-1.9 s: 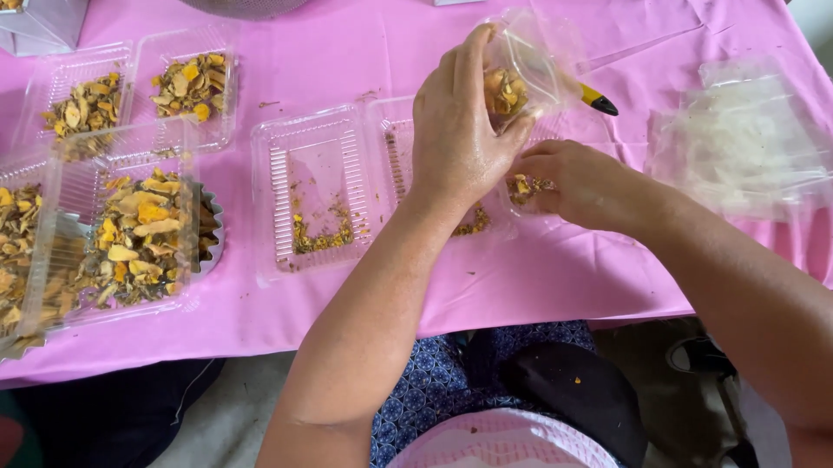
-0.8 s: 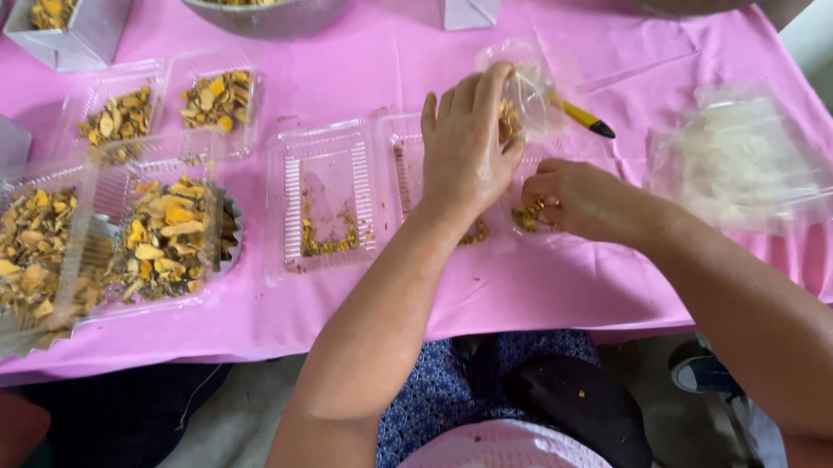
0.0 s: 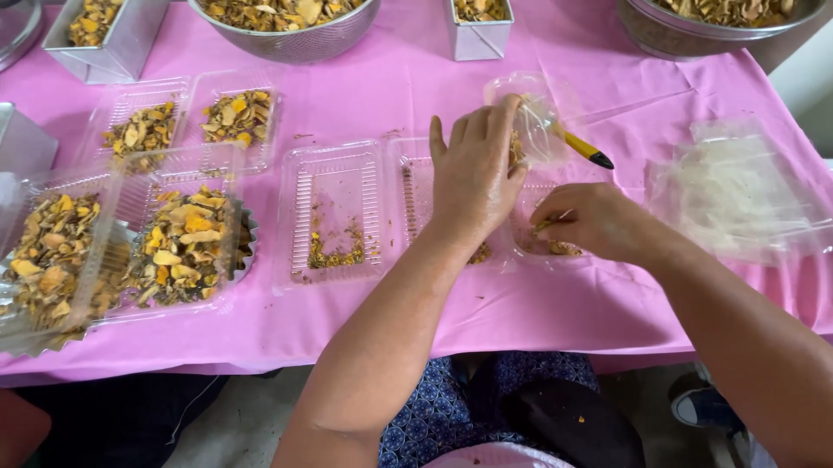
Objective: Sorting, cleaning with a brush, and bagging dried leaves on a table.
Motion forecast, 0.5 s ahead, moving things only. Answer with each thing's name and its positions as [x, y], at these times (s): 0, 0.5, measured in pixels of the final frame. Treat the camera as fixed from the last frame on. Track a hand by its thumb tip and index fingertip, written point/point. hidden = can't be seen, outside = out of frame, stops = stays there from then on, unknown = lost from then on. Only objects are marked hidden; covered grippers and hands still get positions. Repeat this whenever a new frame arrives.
left hand: [519, 169]/[516, 99] [526, 179]/[526, 113]
right hand: [544, 237]/[537, 223] [563, 132]/[567, 113]

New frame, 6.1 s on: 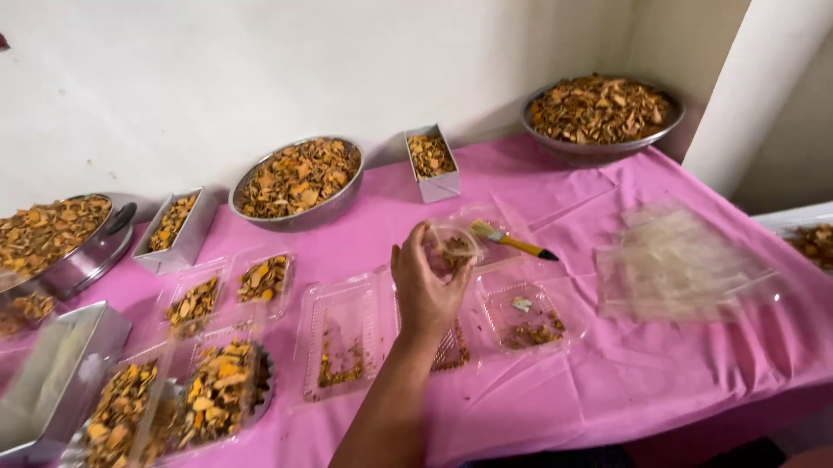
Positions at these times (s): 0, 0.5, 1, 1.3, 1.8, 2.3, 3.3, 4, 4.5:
small clear plastic bag of dried pieces: [452, 250] [448, 257] [439, 247] [437, 251] [446, 261] [453, 263] [466, 295] [452, 280] [342, 240]
left hand: [473, 266]/[429, 227] [468, 269]/[422, 232] [462, 262]/[414, 225] [457, 271]/[416, 225] [456, 283]/[431, 231] [440, 275]/[449, 233] [470, 315]/[451, 260] [471, 308]/[435, 257] [369, 260]/[316, 214]

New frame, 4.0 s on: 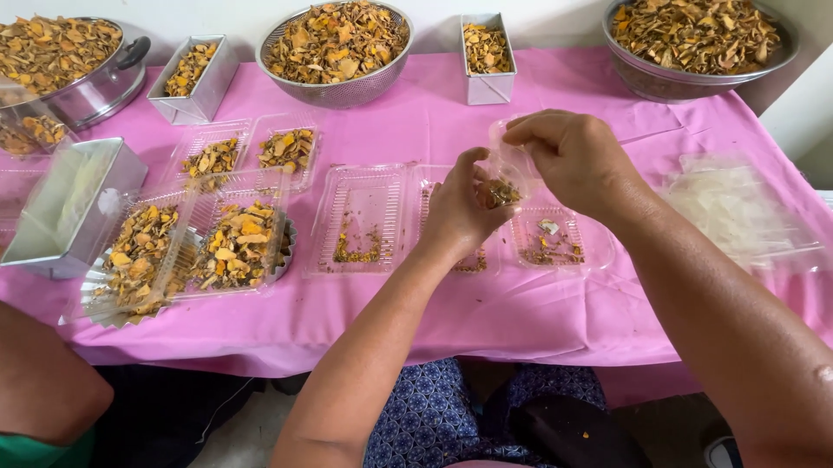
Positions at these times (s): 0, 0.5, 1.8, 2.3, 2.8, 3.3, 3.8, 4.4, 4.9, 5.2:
small clear plastic bag of dried pieces: [500, 182] [408, 103] [606, 161] [618, 172] [573, 151] [506, 155] [489, 165] [481, 177] [492, 203] [514, 191]
large clear clamshell container with crumbs: [410, 220] [406, 219] [273, 457] hidden hidden hidden hidden hidden hidden hidden
left hand: [513, 214]/[487, 155] [432, 134]/[384, 64] [622, 198]/[585, 124] [621, 208]/[595, 135] [586, 185]/[553, 117] [521, 173]/[486, 121] [499, 187]/[472, 131] [483, 201]/[472, 143] [489, 223]/[488, 163] [518, 220]/[509, 159]
right hand: [528, 148]/[510, 135] [434, 295]/[390, 250] outside unknown

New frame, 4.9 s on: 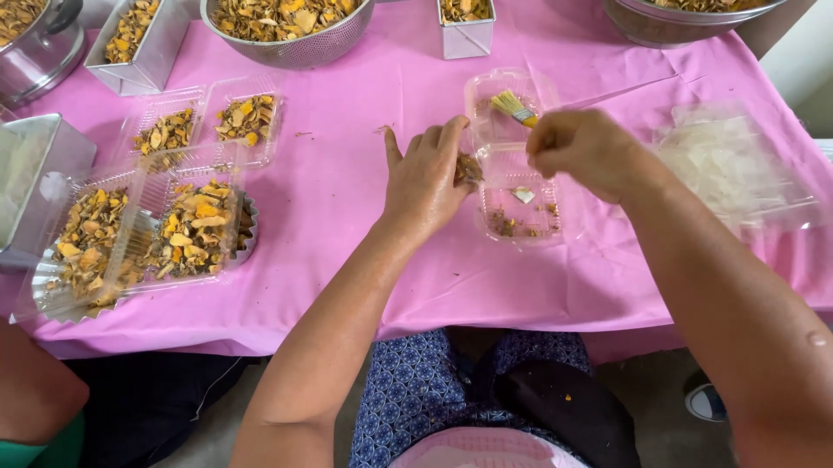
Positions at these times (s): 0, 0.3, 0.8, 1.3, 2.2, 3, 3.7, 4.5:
small clear plastic bag of dried pieces: [469, 169] [491, 155] [476, 133] [471, 135] [469, 140] [476, 148] [506, 156] [471, 146]
left hand: [467, 190]/[463, 125] [497, 187]/[484, 119] [493, 157]/[458, 94] [489, 159]/[452, 97] [483, 164]/[449, 103] [479, 178]/[464, 112] [503, 188]/[493, 119] [480, 175]/[455, 110]
right hand: [534, 170]/[527, 155] [519, 135]/[512, 118] [575, 204]/[556, 201] [540, 234]/[530, 224] [504, 230]/[500, 223] [525, 185]/[519, 177] [524, 136]/[519, 126] [509, 222]/[505, 223]

